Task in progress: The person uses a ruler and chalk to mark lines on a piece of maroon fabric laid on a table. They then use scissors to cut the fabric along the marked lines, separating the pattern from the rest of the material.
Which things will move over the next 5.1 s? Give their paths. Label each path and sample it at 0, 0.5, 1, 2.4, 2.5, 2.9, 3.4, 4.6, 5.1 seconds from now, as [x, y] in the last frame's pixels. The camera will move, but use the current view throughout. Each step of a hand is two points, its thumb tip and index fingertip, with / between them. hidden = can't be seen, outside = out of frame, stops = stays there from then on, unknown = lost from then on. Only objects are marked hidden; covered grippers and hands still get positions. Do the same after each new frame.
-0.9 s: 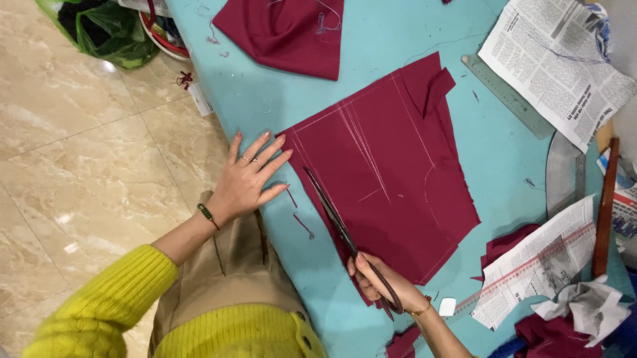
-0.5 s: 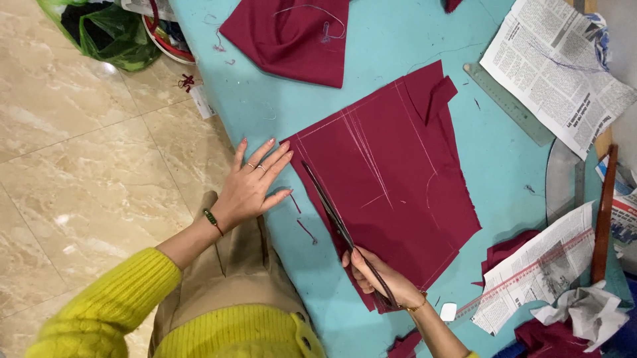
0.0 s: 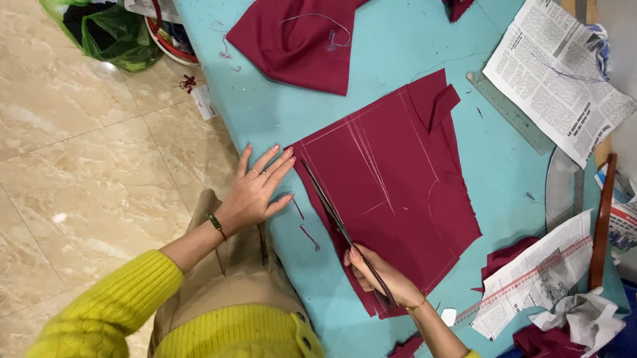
large dark tailor's scissors: [346, 236] [344, 231] [340, 226] [335, 215] [334, 215] [335, 217] [342, 297] outside outside
narrow tapered maroon fabric strip: [323, 219] [323, 219] [323, 219] [323, 219] [323, 219] [323, 219] [303, 197] outside outside
left hand: [294, 194]/[294, 158] [293, 190]/[294, 157] [291, 188]/[290, 154] [288, 187]/[286, 153] [289, 187]/[286, 153] [290, 191]/[287, 154] [299, 214]/[303, 189] outside [353, 336]/[370, 308]
right hand: [349, 249]/[349, 269] [345, 244]/[353, 265] [340, 238]/[344, 260] [334, 228]/[343, 250] [333, 228]/[346, 249] [332, 230]/[350, 249] [345, 324]/[341, 336] outside outside

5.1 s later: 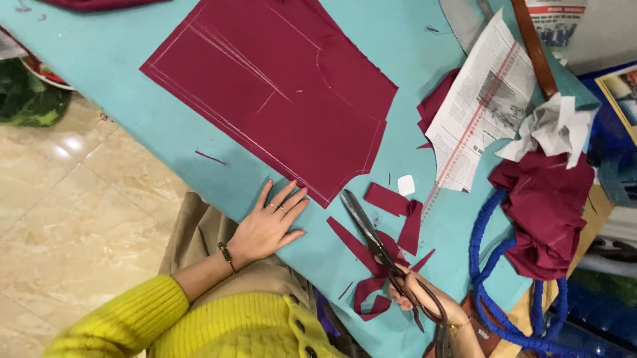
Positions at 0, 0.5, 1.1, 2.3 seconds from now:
large dark tailor's scissors: [380, 253] [380, 248] [372, 241] [372, 241]
right hand: [404, 270]/[374, 259] [398, 262]/[376, 261] [392, 262]/[372, 241] [385, 260]/[370, 241]

